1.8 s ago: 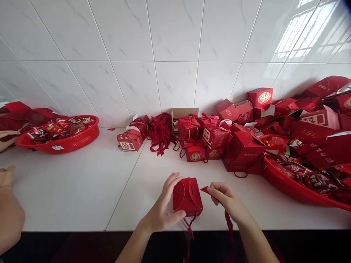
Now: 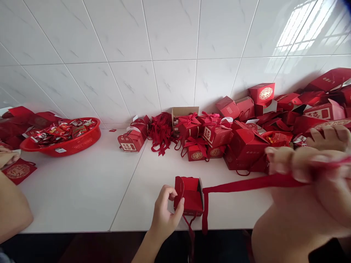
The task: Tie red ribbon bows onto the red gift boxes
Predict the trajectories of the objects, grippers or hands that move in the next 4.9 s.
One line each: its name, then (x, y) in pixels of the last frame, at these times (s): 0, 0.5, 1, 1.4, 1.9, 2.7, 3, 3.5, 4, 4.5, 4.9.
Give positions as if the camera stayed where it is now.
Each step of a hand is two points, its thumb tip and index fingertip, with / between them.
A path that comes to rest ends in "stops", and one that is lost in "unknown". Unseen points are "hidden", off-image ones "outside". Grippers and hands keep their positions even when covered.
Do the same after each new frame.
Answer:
red satin ribbon: (200, 201) (194, 199) (186, 194) (178, 189) (192, 196) (197, 192) (194, 191) (190, 191) (190, 185) (190, 188) (191, 189)
left hand: (180, 200)/(177, 200) (173, 195)/(170, 191) (171, 187)/(173, 196) (137, 197)/(134, 200) (178, 188)/(176, 193) (175, 191)/(164, 203) (163, 192)/(162, 188) (152, 189)/(159, 186) (131, 183)/(133, 182) (148, 158)/(148, 156) (182, 149)/(184, 151)

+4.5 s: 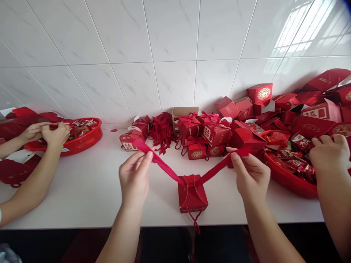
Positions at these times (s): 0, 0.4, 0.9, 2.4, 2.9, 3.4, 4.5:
red satin ribbon: (191, 182) (192, 181) (192, 183) (190, 164) (191, 186) stops
left hand: (151, 154)/(150, 153) (183, 145)/(185, 147) (178, 149)/(182, 150) (184, 162)/(189, 154) (144, 189)/(142, 187) (178, 186)/(176, 180) (184, 190)/(172, 197)
right hand: (230, 155)/(227, 147) (205, 145)/(198, 148) (212, 147)/(206, 151) (206, 166)/(191, 162) (239, 183)/(236, 185) (200, 199)/(198, 175) (202, 189)/(211, 198)

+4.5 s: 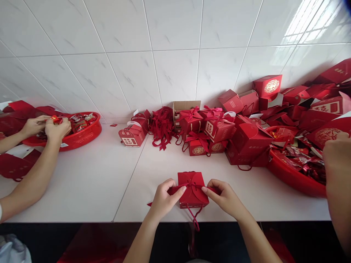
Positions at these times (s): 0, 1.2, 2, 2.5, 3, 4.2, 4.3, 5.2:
red gift box with cord handles: (192, 190) (192, 190) (192, 190) (194, 195) (193, 198) (193, 196) (193, 196) (190, 197)
left hand: (184, 187)/(172, 195) (181, 188)/(171, 195) (197, 181)/(195, 176) (183, 184)/(175, 194) (190, 178)/(196, 182) (186, 185)/(190, 190) (187, 185)/(191, 189) (185, 186)/(190, 186)
right hand: (202, 187)/(212, 196) (212, 182)/(217, 192) (200, 184)/(194, 183) (197, 182)/(194, 186) (195, 188)/(189, 187) (195, 188)/(192, 185) (197, 186)/(194, 188) (199, 189)/(194, 184)

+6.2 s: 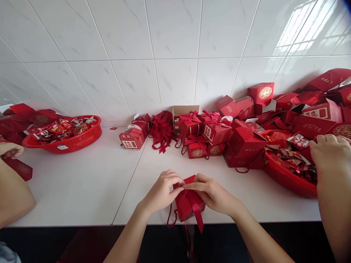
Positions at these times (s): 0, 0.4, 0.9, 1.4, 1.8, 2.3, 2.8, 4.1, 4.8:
left hand: (182, 187)/(185, 189) (178, 182)/(185, 184) (182, 195)/(182, 192) (185, 197)/(182, 196) (186, 190)/(179, 195) (190, 190)/(175, 193) (192, 198)/(182, 191) (191, 192)/(182, 193) (192, 195)/(186, 198)
right hand: (197, 189)/(182, 190) (196, 195)/(181, 200) (196, 199)/(185, 208) (194, 200)/(185, 210) (195, 196)/(185, 210) (199, 188)/(193, 196) (198, 186)/(198, 180) (198, 189)/(208, 197) (198, 186)/(208, 197)

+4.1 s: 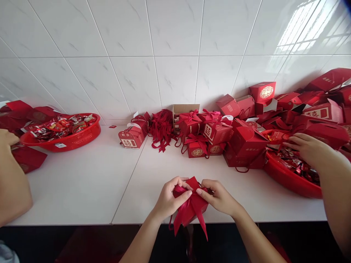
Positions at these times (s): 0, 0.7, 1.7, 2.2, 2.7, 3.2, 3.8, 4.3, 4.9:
red gift box with cord handles: (191, 202) (191, 204) (188, 201) (188, 200) (191, 201) (192, 202) (189, 201) (207, 179) (201, 136)
red satin ribbon: (192, 195) (193, 196) (186, 200) (189, 194) (195, 195) (193, 195) (189, 196) (210, 172) (206, 125)
left hand: (191, 191)/(182, 193) (192, 195)/(186, 197) (189, 167)/(184, 183) (179, 171)/(182, 186) (193, 193)/(189, 195) (191, 190)/(189, 195) (170, 205)/(167, 192) (178, 205)/(177, 189) (179, 207)/(182, 195)
right hand: (198, 188)/(208, 196) (198, 186)/(208, 196) (189, 193)/(191, 198) (207, 182)/(208, 186) (205, 209)/(220, 223) (198, 223)/(212, 239) (201, 225)/(207, 195) (204, 193)/(218, 174) (195, 143)/(209, 135)

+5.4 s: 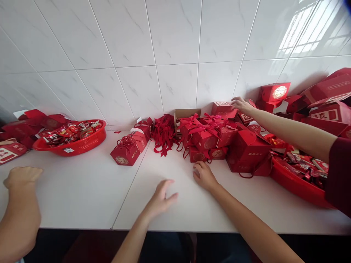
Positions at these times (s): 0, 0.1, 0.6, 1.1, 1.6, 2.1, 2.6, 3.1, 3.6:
left hand: (175, 192)/(174, 182) (171, 174)/(167, 165) (168, 164)/(168, 159) (172, 164)/(171, 161) (170, 163)/(171, 161) (167, 163)/(169, 161) (167, 160)/(172, 154) (168, 164)/(171, 156) (170, 158)/(173, 154)
right hand: (196, 172)/(193, 170) (195, 171)/(193, 168) (197, 173)/(195, 170) (196, 171)/(195, 168) (212, 160)/(214, 157) (210, 158)/(211, 152) (193, 166)/(193, 166) (203, 144)/(201, 145) (195, 165)/(197, 171)

